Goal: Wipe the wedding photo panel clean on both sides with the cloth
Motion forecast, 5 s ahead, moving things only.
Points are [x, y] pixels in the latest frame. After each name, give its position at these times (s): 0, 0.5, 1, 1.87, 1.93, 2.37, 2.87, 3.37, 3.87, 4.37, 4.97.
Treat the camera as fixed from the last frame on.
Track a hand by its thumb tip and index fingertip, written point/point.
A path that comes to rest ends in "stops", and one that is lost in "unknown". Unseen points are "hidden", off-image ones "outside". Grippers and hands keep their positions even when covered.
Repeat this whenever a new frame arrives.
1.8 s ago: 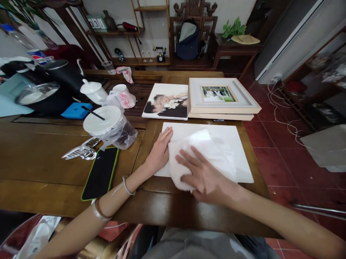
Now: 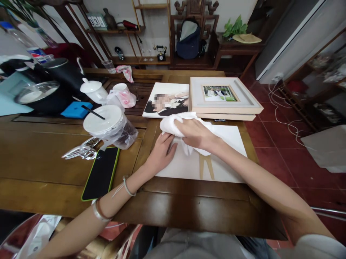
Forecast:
white fluffy cloth: [187, 132] [237, 137] [256, 126] [249, 175] [245, 170] [232, 137] [240, 172] [225, 137] [228, 168] [228, 142] [220, 157]
right hand: [189, 132]/[178, 127] [239, 137]/[233, 135] [258, 142]/[250, 133] [262, 204]/[241, 198] [257, 192]/[237, 185] [222, 140]/[217, 137] [254, 198]/[237, 196] [219, 146]/[213, 144] [235, 193]/[225, 197] [224, 145]/[222, 147] [211, 179]/[205, 179]

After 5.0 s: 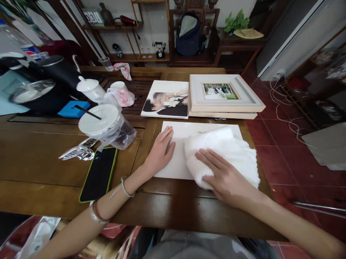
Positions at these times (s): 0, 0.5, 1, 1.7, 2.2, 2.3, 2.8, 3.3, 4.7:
white fluffy cloth: [220, 157] [216, 146] [212, 137] [208, 145] [206, 154] [209, 170] [207, 144] [190, 164] [247, 142]
right hand: [211, 180]/[204, 180] [220, 159]/[212, 158] [203, 155]/[195, 150] [204, 150]/[200, 150] [187, 168]/[186, 165] [187, 190]/[189, 187] [200, 150]/[195, 146] [182, 194]/[171, 186] [245, 140]/[242, 138]

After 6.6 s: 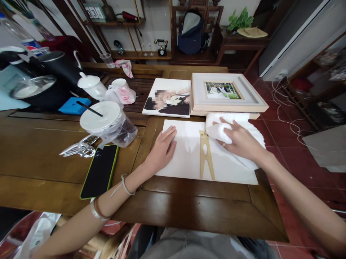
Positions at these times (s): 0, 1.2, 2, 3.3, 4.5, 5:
white fluffy cloth: [235, 137] [226, 136] [229, 157] [212, 173] [207, 163] [204, 136]
right hand: [222, 141]/[219, 140] [215, 141]/[211, 141] [229, 164]/[230, 162] [232, 202]/[220, 205] [218, 182]/[211, 185] [190, 149]/[184, 142]

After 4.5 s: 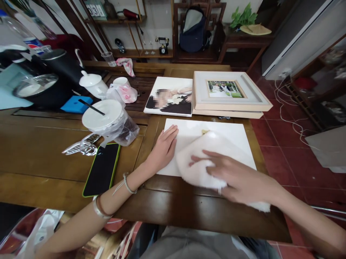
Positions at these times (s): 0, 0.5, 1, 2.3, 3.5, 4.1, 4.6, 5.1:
white fluffy cloth: [210, 162] [206, 135] [209, 177] [228, 145] hidden [241, 133] [251, 172] [240, 143]
right hand: [221, 182]/[213, 185] [192, 149]/[186, 141] [221, 205]/[211, 209] [224, 151]/[229, 151] unknown

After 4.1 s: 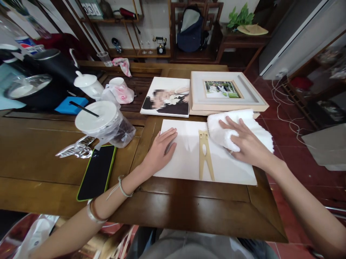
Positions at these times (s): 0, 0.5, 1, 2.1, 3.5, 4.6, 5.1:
white fluffy cloth: [238, 134] [248, 173] [236, 144] [256, 163] [249, 141] hidden [213, 135]
right hand: [234, 148]/[235, 150] [266, 202]/[243, 199] [233, 149]/[231, 150] [247, 167]/[258, 174] [257, 158]/[254, 160] unknown

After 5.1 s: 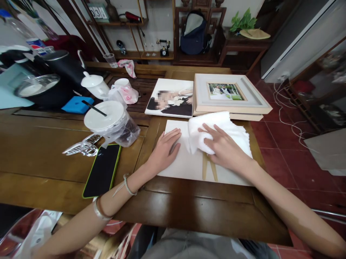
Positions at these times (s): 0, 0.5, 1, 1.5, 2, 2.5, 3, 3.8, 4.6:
white fluffy cloth: [217, 137] [223, 170] [267, 166] [214, 134] [216, 182] [217, 125] [207, 140] [227, 175] [206, 133]
right hand: [213, 149]/[205, 146] [217, 197]/[202, 187] [261, 174]/[266, 182] [206, 151]/[196, 143] [227, 208]/[211, 205] [225, 143]/[221, 145] [193, 161]/[185, 151] [236, 191]/[235, 190] [207, 135]/[198, 131]

